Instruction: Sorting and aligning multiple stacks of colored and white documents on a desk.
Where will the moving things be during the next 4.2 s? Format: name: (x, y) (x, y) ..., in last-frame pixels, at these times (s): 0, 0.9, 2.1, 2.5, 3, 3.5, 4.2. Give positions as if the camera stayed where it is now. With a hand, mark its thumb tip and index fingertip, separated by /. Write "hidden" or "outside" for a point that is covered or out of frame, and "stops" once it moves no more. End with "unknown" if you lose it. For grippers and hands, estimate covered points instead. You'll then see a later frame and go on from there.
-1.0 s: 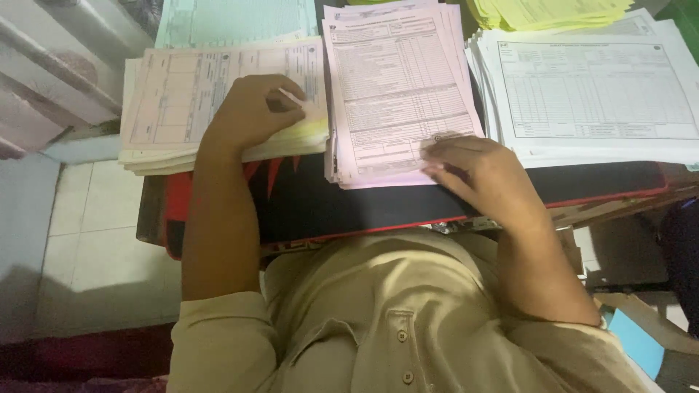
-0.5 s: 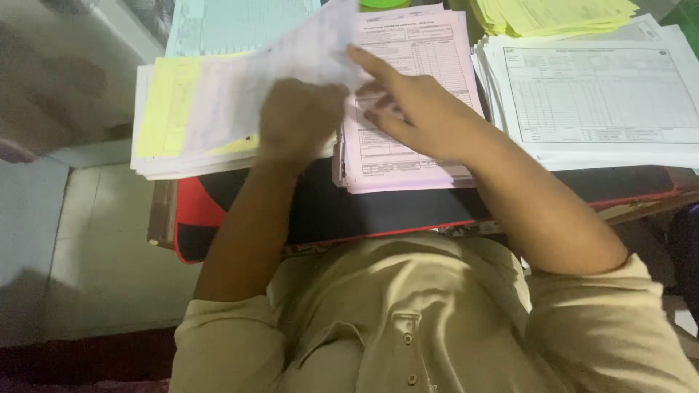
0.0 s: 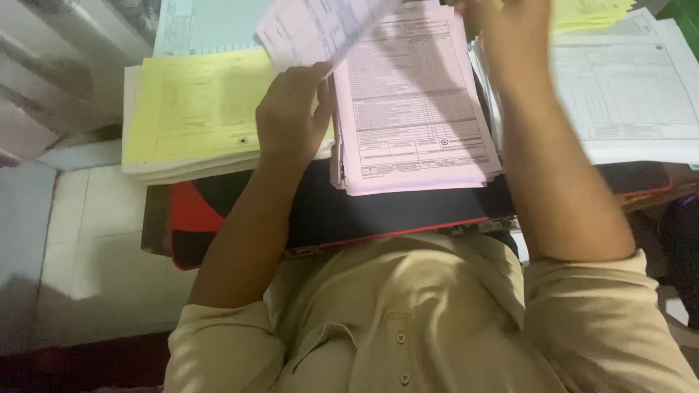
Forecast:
pale pink printed form sheet: (333, 20) (508, 24) outside outside outside outside outside
left hand: (320, 80)/(328, 67) (356, 104)/(354, 78) (363, 110)/(359, 80) (359, 109)/(360, 77) (356, 106)/(355, 76) (354, 107)/(350, 79) (308, 143)/(300, 108)

